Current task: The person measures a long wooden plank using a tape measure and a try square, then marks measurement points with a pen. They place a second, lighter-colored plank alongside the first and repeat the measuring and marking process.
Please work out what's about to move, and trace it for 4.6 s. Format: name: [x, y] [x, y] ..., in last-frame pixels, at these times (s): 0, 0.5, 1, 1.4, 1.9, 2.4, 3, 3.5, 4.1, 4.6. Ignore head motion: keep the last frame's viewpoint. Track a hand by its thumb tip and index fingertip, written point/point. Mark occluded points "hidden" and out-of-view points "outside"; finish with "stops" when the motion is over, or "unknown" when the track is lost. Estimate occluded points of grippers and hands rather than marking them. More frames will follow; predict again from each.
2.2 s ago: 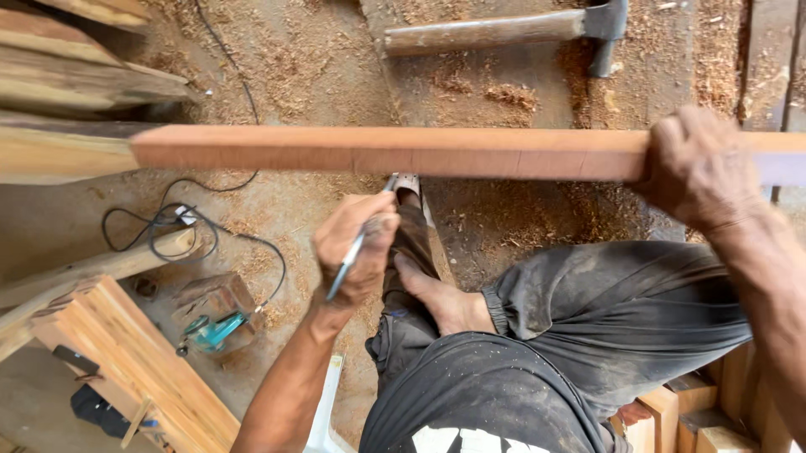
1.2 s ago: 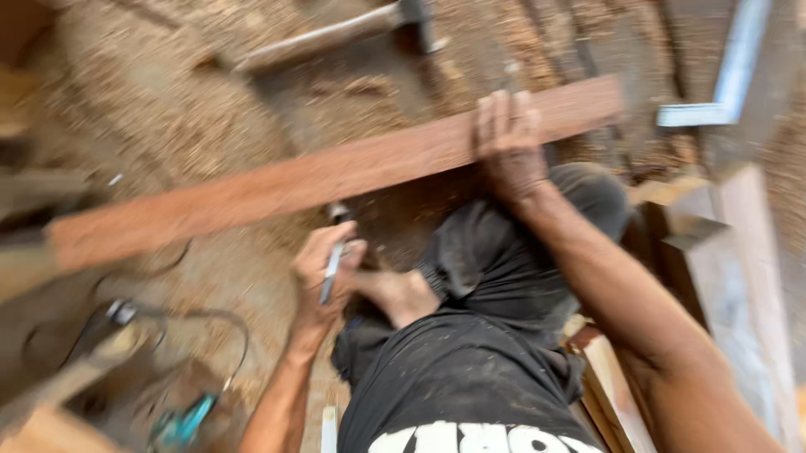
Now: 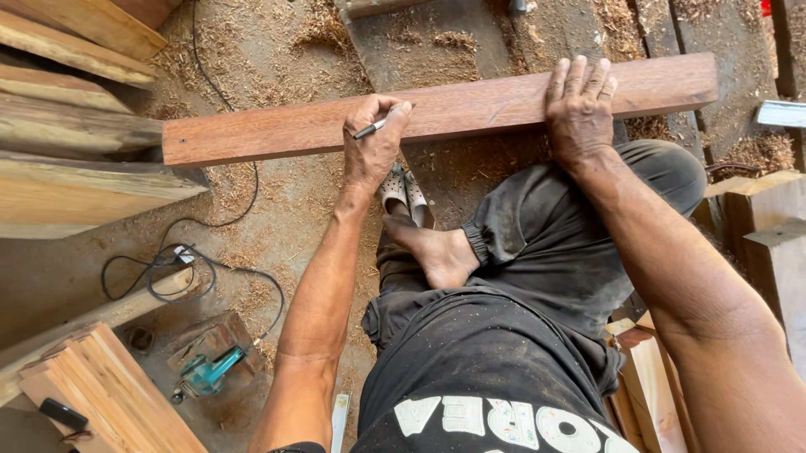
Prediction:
reddish-brown wooden plank: [447, 109] [447, 109] [446, 108] [438, 110] [438, 92] [428, 27] outside [638, 28] outside outside
black and silver pen: [375, 127] [385, 124] [414, 121] [370, 133] [280, 139] [292, 87] [354, 83] [503, 147] [720, 239] [750, 272]
light tan wooden plank: hidden hidden hidden hidden hidden hidden outside outside outside [778, 361]
left hand: [406, 107]/[405, 110] [406, 101]/[408, 108] [427, 102]/[432, 111] [389, 110]/[394, 127] [307, 127]/[294, 112] [331, 101]/[304, 63] [396, 77]/[374, 46] [635, 126]/[631, 93] [749, 239]/[770, 211] [768, 283]/[783, 238]
right hand: [561, 93]/[564, 53] [560, 95]/[562, 55] [564, 93]/[564, 54] [565, 91]/[564, 53] [571, 88]/[564, 46] [594, 38]/[594, 47] [688, 166]/[733, 147] [706, 323]/[774, 327] [756, 320]/outside [729, 321]/[774, 296]

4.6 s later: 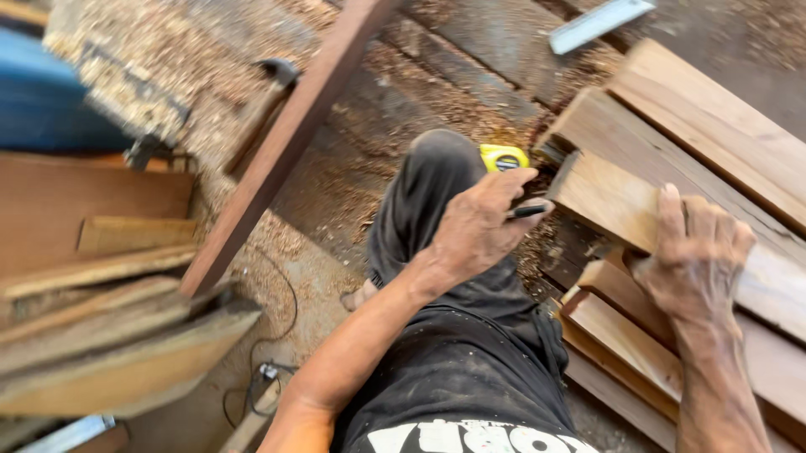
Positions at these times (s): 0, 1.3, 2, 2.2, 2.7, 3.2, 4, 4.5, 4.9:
black and silver pen: [525, 211] [268, 214] [291, 231] [288, 227] [227, 300] [209, 350] [211, 321] stops
light tan wooden plank: [730, 258] [528, 260] [538, 264] [544, 271] [447, 208] [295, 207] [299, 175] [305, 167] [320, 157]
left hand: [546, 213]/[533, 169] [297, 203]/[294, 175] [306, 225]/[305, 187] [306, 209]/[306, 182] [216, 276]/[235, 277] [193, 326]/[207, 325] [199, 296]/[205, 293] [204, 290]/[212, 294] [207, 292]/[210, 291]
right hand: [662, 238]/[668, 196] [545, 310]/[546, 292] [628, 284]/[613, 260] [632, 295]/[621, 269] [504, 214]/[506, 179] [311, 179]/[327, 180] [317, 147]/[334, 151] [316, 140]/[336, 154] [317, 143]/[349, 151]

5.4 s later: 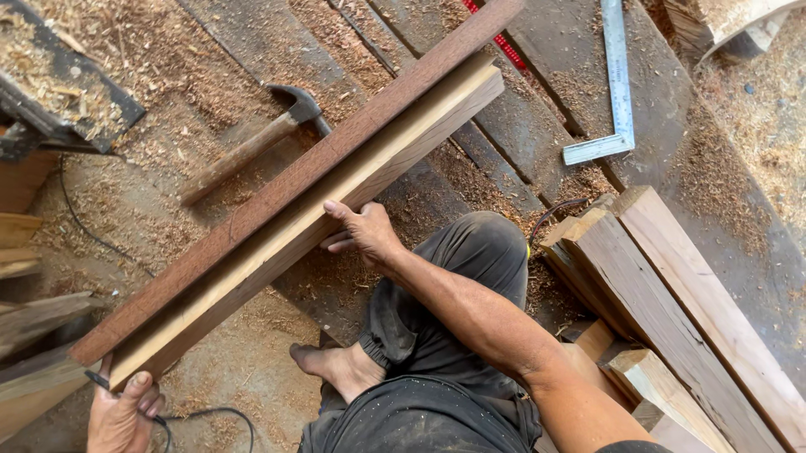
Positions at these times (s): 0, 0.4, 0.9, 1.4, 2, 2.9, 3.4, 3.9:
light tan wooden plank: [309, 216] [312, 215] [313, 203] [312, 205] [315, 190] [314, 178] [300, 187] [312, 175]
left hand: [147, 379]/[120, 344] [149, 369]/[136, 358] [151, 360]/[120, 347] [151, 356]/[122, 343] [143, 365]/[115, 350] [98, 359]/[122, 353] [96, 362]/[116, 363] [101, 363]/[104, 366]
right hand: [330, 203]/[338, 214] [340, 192]/[336, 213] [339, 182]/[335, 205] [344, 181]/[352, 193] [337, 183]/[334, 197] [444, 147]/[439, 158] [499, 180]/[491, 178] [493, 253]/[494, 224]

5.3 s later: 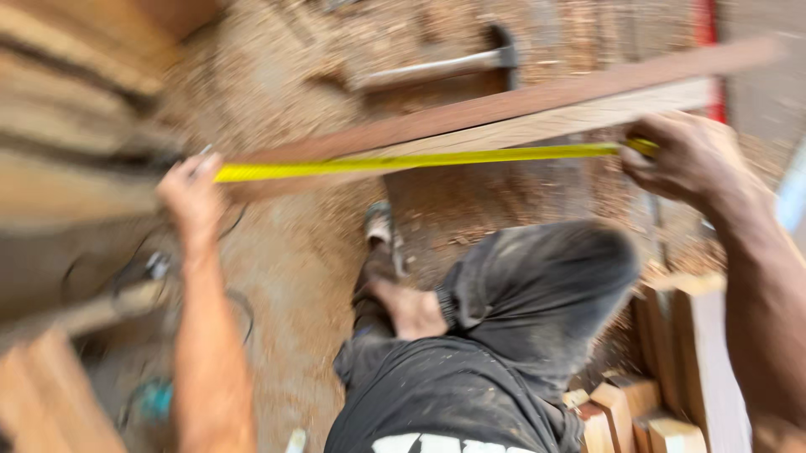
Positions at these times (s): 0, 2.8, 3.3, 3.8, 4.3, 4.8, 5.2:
black and silver pen: [201, 157] hidden hidden hidden [212, 212] [215, 208] [204, 197]
yellow tape measure: [645, 148] [770, 101] [762, 96] [755, 93] [744, 82] [609, 154] [523, 192]
right hand: [624, 150]/[633, 145] [743, 94]/[760, 108] [738, 86]/[754, 103] [731, 89]/[753, 98] [720, 78]/[745, 88] [593, 150]/[601, 154] [515, 184]/[516, 185]

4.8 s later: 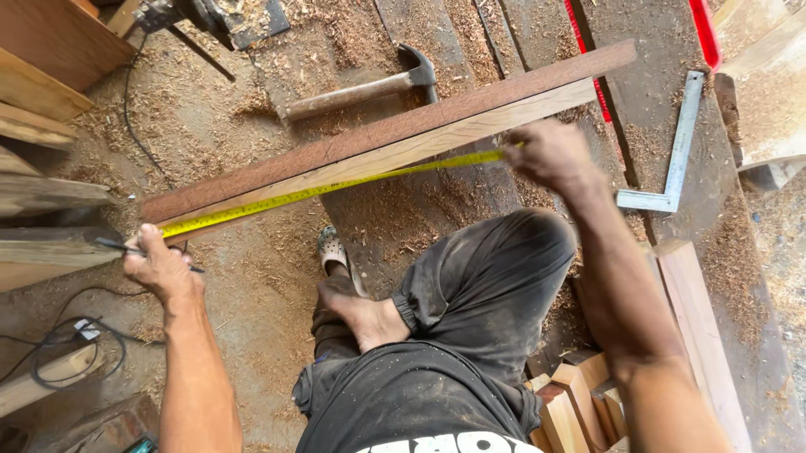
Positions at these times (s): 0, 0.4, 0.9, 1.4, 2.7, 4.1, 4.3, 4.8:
black and silver pen: [145, 253] [131, 243] [187, 311] [229, 361] [284, 337] stops
yellow tape measure: [518, 151] [453, 190] [438, 213] [437, 220] stops
left hand: [145, 228]/[156, 235] [144, 221]/[152, 229] [123, 287]/[148, 283] [239, 344]/[253, 349] [300, 335]/[297, 343] [301, 340]/[300, 350] stops
right hand: [506, 150]/[513, 153] [446, 189]/[447, 190] [432, 214]/[434, 212] [438, 212]/[440, 218] [432, 215]/[435, 220] stops

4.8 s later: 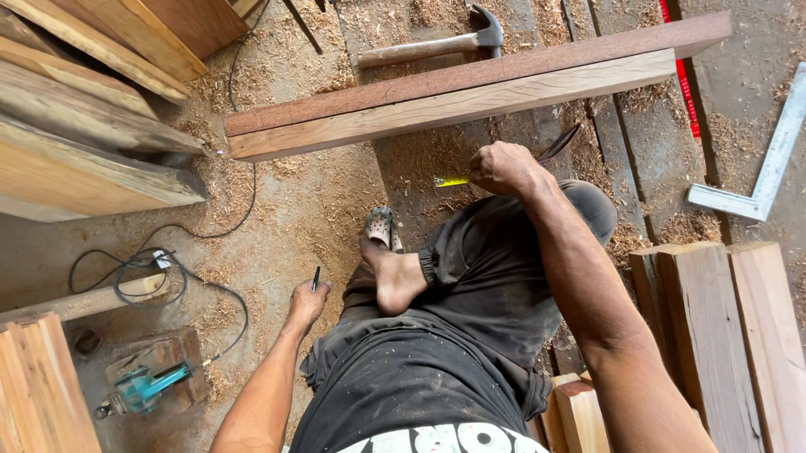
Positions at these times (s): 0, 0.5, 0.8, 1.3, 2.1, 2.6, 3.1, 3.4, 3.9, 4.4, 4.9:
black and silver pen: [316, 279] [314, 281] [313, 278] [315, 280] [315, 280] [242, 233] [212, 145] [216, 151] [223, 152] [220, 156] [225, 163]
light tan wooden plank: [453, 107] [453, 107] [453, 107] [453, 107] [453, 107] [453, 107] [445, 105] [444, 106] [453, 101] [439, 100] [432, 103]
yellow tape measure: [479, 177] [478, 179] [477, 180] [478, 180] [479, 179] [479, 178] [479, 178] [477, 173] [481, 168] [490, 167] [490, 162]
left hand: [329, 281]/[324, 293] [327, 283]/[322, 296] [326, 281]/[322, 295] [328, 282]/[324, 295] [328, 282]/[327, 290] [264, 223]/[269, 237] [241, 137]/[222, 136] [242, 143]/[228, 142] [241, 138]/[236, 142] [242, 134]/[233, 146] [241, 134]/[236, 152]
right hand: [476, 172]/[479, 178] [478, 170]/[480, 181] [478, 171]/[479, 180] [474, 175]/[478, 180] [475, 176]/[479, 179] [471, 177]/[478, 179] [477, 173]/[482, 176] [476, 169]/[478, 174] [478, 166]/[480, 162] [487, 167]/[494, 167] [487, 158]/[490, 158]

